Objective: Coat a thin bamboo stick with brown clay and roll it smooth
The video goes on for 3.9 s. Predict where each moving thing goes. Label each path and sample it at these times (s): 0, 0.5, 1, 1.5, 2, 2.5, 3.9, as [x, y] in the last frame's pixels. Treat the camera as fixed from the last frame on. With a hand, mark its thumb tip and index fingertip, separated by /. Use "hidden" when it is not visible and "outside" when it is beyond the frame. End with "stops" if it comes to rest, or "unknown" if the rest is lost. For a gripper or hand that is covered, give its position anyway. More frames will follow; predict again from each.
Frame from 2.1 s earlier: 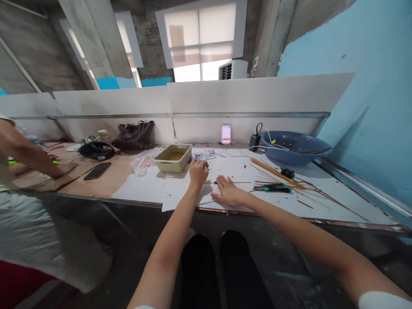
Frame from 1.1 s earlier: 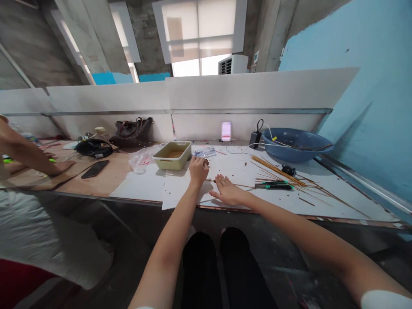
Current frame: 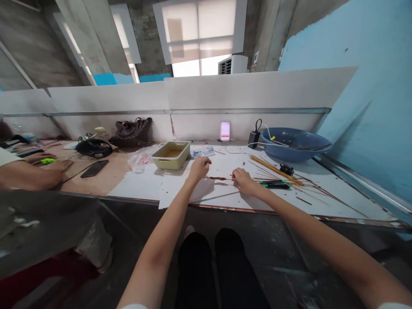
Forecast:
thin bamboo stick coated with brown clay: [220, 179] [210, 178] stops
left hand: [206, 164]/[211, 165] [206, 182]/[207, 181] [206, 179]/[207, 178] stops
right hand: [234, 180]/[232, 180] [221, 178]/[217, 177] [207, 179]/[204, 179] stops

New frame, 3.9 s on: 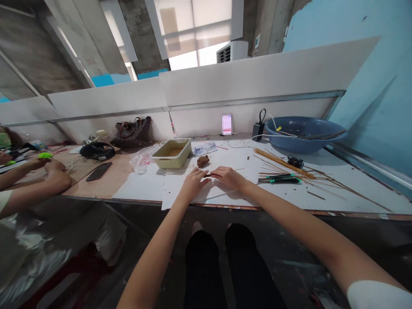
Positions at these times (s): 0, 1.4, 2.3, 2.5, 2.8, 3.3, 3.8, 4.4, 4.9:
left hand: [210, 178]/[211, 175] [211, 177]/[212, 176] [210, 177]/[212, 176] [206, 176]/[209, 165] [197, 173]/[201, 167] [192, 172]/[197, 171] stops
right hand: [212, 177]/[208, 177] [212, 178]/[207, 177] [212, 179]/[208, 178] [215, 179]/[213, 179] [216, 184]/[214, 178] [211, 189]/[213, 176] [207, 184]/[209, 173] [204, 185]/[207, 172] [205, 181]/[206, 170]

